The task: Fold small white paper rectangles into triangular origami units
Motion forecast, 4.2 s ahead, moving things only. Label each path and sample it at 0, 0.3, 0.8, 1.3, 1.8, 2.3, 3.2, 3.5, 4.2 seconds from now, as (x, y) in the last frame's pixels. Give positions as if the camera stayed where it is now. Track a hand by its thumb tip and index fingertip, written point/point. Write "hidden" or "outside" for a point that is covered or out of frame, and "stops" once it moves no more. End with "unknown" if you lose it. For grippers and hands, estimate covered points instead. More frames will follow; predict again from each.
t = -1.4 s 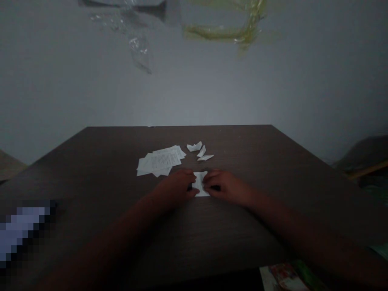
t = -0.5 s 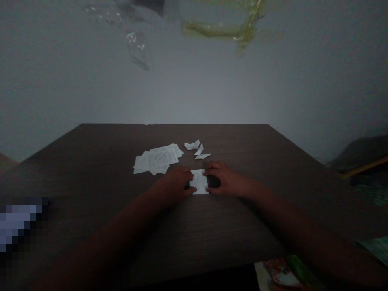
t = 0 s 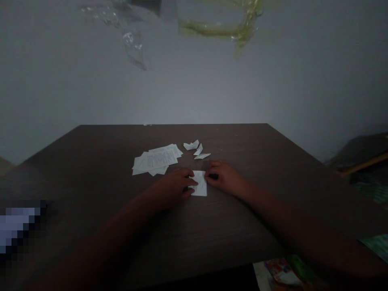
left hand: (189, 190)/(196, 187) (188, 190)/(197, 187) (189, 190)/(197, 188) (190, 190)/(198, 188) (195, 193)/(198, 187) (198, 189)/(199, 187) (196, 194)/(199, 184) (197, 198)/(200, 184) (191, 190)/(199, 187)
right hand: (204, 179)/(203, 180) (204, 173)/(204, 175) (206, 195)/(203, 185) (208, 189)/(208, 182) (207, 175)/(208, 175) (205, 192)/(211, 189) (210, 175)/(215, 176) (210, 176)/(212, 178) (206, 182)/(204, 185)

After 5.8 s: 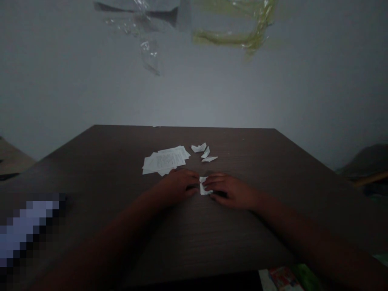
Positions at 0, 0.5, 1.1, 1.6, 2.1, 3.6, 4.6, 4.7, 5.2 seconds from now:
left hand: (194, 190)/(200, 189) (193, 191)/(199, 189) (193, 191)/(200, 190) (192, 185)/(199, 184) (198, 188)/(202, 186) (200, 191)/(202, 185) (204, 196)/(205, 186) (200, 195)/(205, 189) (195, 180)/(200, 181)
right hand: (210, 197)/(201, 195) (210, 197)/(202, 196) (209, 195)/(200, 195) (209, 195)/(201, 196) (206, 196)/(198, 195) (210, 179)/(210, 181) (209, 189)/(205, 183) (208, 194)/(204, 185) (206, 180)/(208, 184)

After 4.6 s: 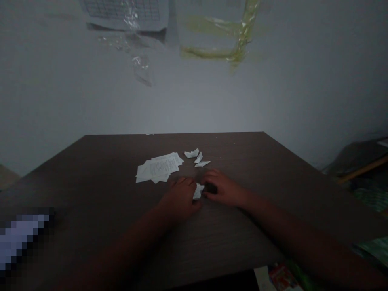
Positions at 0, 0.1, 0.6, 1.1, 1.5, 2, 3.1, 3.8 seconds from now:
small white printed paper: (198, 191) (198, 190) (198, 186) (198, 185) (197, 185) (196, 185) (201, 179) hidden
left hand: (199, 201)/(200, 191) (194, 201)/(199, 193) (189, 186)/(194, 186) (193, 185)/(197, 187) (191, 188)/(195, 191) (183, 183)/(186, 185) (181, 178)/(184, 179) (193, 185)/(197, 188)
right hand: (203, 194)/(200, 188) (203, 198)/(198, 190) (200, 185)/(202, 188) (201, 186)/(197, 189) (200, 188)/(198, 194) (202, 186)/(200, 190) (208, 180)/(204, 183) (202, 187)/(200, 192)

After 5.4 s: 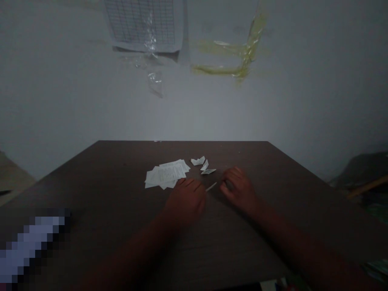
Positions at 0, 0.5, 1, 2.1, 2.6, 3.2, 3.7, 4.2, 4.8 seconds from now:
small white printed paper: (210, 188) (205, 183) (207, 188) (208, 190) (209, 190) (207, 188) (205, 194) stops
left hand: (201, 193)/(202, 198) (198, 184)/(200, 182) (199, 191)/(205, 185) (203, 196)/(204, 194) (203, 193)/(204, 196) (201, 187)/(200, 195) (195, 197)/(203, 188) (197, 202)/(201, 203) (198, 201)/(201, 201)
right hand: (223, 182)/(222, 186) (213, 190)/(208, 179) (212, 189)/(209, 184) (214, 189)/(210, 192) (214, 188)/(211, 192) (213, 191)/(208, 189) (213, 194)/(210, 199) (209, 200)/(207, 202) (207, 195)/(206, 196)

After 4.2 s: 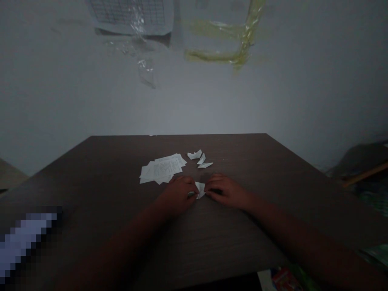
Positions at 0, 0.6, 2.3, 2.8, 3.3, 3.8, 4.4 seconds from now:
left hand: (193, 196)/(198, 197) (195, 195)/(197, 194) (195, 193)/(197, 189) (193, 191)/(196, 188) (191, 192)/(194, 189) stops
right hand: (205, 193)/(204, 196) (204, 189)/(202, 189) (205, 194)/(201, 196) (204, 195)/(196, 193) (202, 202)/(194, 192) stops

